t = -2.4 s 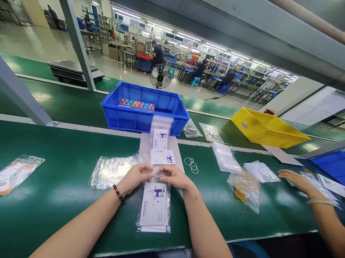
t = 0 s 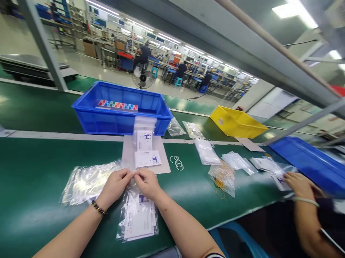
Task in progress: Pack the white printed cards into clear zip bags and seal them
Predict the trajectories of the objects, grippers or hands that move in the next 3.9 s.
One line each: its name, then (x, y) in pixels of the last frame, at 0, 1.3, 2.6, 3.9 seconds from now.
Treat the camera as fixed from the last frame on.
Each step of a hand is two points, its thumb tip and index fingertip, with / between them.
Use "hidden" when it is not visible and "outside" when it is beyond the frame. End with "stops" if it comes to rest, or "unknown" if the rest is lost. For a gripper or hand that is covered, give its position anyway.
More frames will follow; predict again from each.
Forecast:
clear zip bag: (133, 204) (136, 208) (136, 202) (137, 210)
white printed card: (148, 158) (148, 158) (137, 204) (138, 211)
clear zip bag: hidden hidden (93, 180) (129, 195)
left hand: (136, 171)/(129, 183) (134, 184)/(129, 188) (136, 177)/(135, 179) (131, 177)/(124, 183)
right hand: (135, 175)/(133, 181) (155, 160)/(159, 155) (143, 175)/(146, 178) (136, 175)/(133, 169)

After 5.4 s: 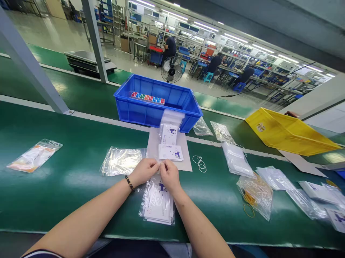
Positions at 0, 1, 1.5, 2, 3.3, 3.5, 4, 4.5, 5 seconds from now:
clear zip bag: (153, 189) (152, 193) (153, 201) (159, 194) (160, 190) (160, 191) (159, 196) stops
white printed card: (170, 152) (170, 152) (174, 151) (164, 177) (161, 193) (160, 196) (159, 199) stops
clear zip bag: hidden hidden hidden hidden (124, 161) (124, 161) (124, 161) (131, 159) (151, 183)
left hand: (159, 165)/(152, 171) (153, 168)/(147, 171) (160, 176)/(158, 179) (161, 170)/(159, 174) (157, 165)/(154, 167) (158, 167)/(156, 171) (159, 169)/(157, 172) (141, 159)/(139, 163) (158, 166)/(148, 172)
right hand: (162, 163)/(162, 171) (164, 174)/(169, 179) (185, 153)/(187, 157) (173, 162)/(172, 162) (168, 167)/(170, 170) (165, 169)/(166, 171) (164, 172)/(165, 175) (165, 163)/(164, 166) (162, 161)/(160, 158)

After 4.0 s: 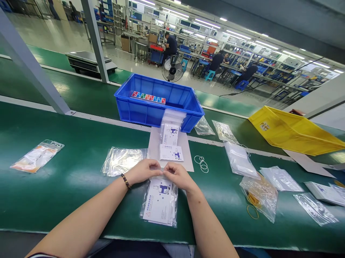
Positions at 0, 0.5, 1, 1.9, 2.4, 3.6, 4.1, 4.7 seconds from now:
clear zip bag: (125, 161) (132, 160) (152, 184) (154, 190) (158, 193) (161, 194) stops
white printed card: (171, 153) (171, 153) (171, 153) (171, 153) (171, 153) (163, 188) (161, 196) (161, 198)
left hand: (160, 170)/(158, 172) (142, 159)/(140, 163) (159, 166)/(149, 172) (160, 167)/(154, 174) (158, 167)/(158, 166) (162, 169)/(160, 172) (161, 168)/(158, 170) (157, 162)/(155, 167)
right hand: (165, 172)/(166, 175) (167, 163)/(166, 166) (163, 161)/(162, 158) (168, 162)/(166, 169) (163, 170)/(160, 174) (172, 166)/(171, 167) (167, 171)/(166, 169) (166, 171)/(167, 174)

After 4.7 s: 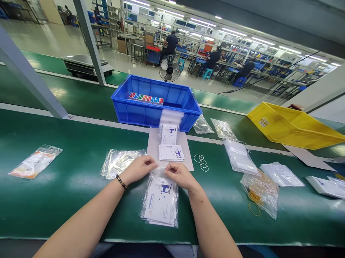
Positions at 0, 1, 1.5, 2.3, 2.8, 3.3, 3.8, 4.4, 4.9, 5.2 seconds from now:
clear zip bag: (122, 163) (153, 187) (153, 191) (154, 194) (155, 190) (156, 193) (164, 202) (153, 201) (161, 194) (161, 194)
white printed card: (171, 153) (171, 153) (171, 153) (171, 153) (171, 153) (171, 153) (171, 153) (170, 169) (161, 197) (161, 197)
left hand: (156, 163)/(154, 168) (156, 170)/(152, 172) (160, 162)/(153, 170) (159, 164)/(152, 172) (156, 166)/(150, 173) (155, 167)/(161, 164) (161, 172)/(157, 178) (161, 172)/(159, 177) (162, 169)/(161, 169) (160, 169)/(158, 171)
right hand: (165, 172)/(166, 174) (160, 165)/(156, 159) (160, 166)/(157, 171) (162, 164)/(161, 173) (167, 160)/(163, 162) (164, 169)/(160, 173) (178, 156)/(184, 149) (179, 158)/(178, 158) (169, 173)/(166, 166) (169, 170)/(170, 172)

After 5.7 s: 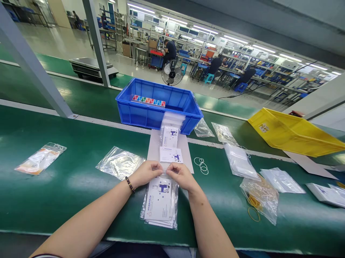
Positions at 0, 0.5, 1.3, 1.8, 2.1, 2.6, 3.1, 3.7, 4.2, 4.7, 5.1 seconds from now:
clear zip bag: (120, 163) (120, 163) (123, 165) (127, 163) (133, 166) (140, 184) (144, 188) (150, 183) (153, 207) (165, 195) (161, 194)
left hand: (162, 172)/(162, 172) (159, 167)/(158, 170) (131, 170)/(125, 171) (137, 165)/(130, 168) (134, 169)/(130, 174) (146, 170)/(142, 181) (151, 177)/(146, 187) (148, 170)/(141, 182) (152, 179)/(151, 181) (155, 174)/(152, 177) (157, 174)/(155, 177)
right hand: (167, 171)/(168, 174) (168, 169)/(170, 172) (174, 161)/(172, 159) (152, 170)/(150, 167) (141, 181)/(143, 172) (148, 185)/(143, 169) (154, 181)/(151, 185) (149, 183)/(151, 173) (161, 182)/(162, 188) (178, 156)/(182, 150) (177, 156)/(181, 156)

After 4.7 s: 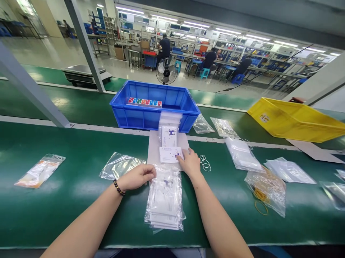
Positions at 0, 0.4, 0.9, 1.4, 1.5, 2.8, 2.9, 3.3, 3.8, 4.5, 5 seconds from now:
clear zip bag: (166, 198) (163, 198) (164, 200) (162, 200) (162, 200) (161, 200) (161, 201) (157, 201) (162, 197) (164, 195) (164, 200)
white printed card: (171, 155) (171, 155) (174, 154) (171, 155) (172, 155) (178, 155) (171, 163) (157, 206) (161, 201) (162, 200) (162, 205)
left hand: (155, 176)/(153, 179) (158, 176)/(157, 180) (159, 179)/(157, 184) (159, 180)/(157, 185) (159, 179)/(157, 184) (160, 182)/(159, 185) (160, 180)/(159, 184) (163, 175)/(163, 174) (161, 172)/(159, 175) (159, 172)/(157, 176) (163, 176)/(163, 181)
right hand: (178, 155)/(182, 149) (177, 156)/(182, 155) (185, 155)/(186, 157) (175, 158)/(174, 153) (177, 158)/(182, 149) (191, 150)/(194, 151) (184, 154)/(186, 154) (167, 181)/(168, 183) (168, 173)/(170, 176) (168, 175)/(168, 175) (164, 175)/(167, 180)

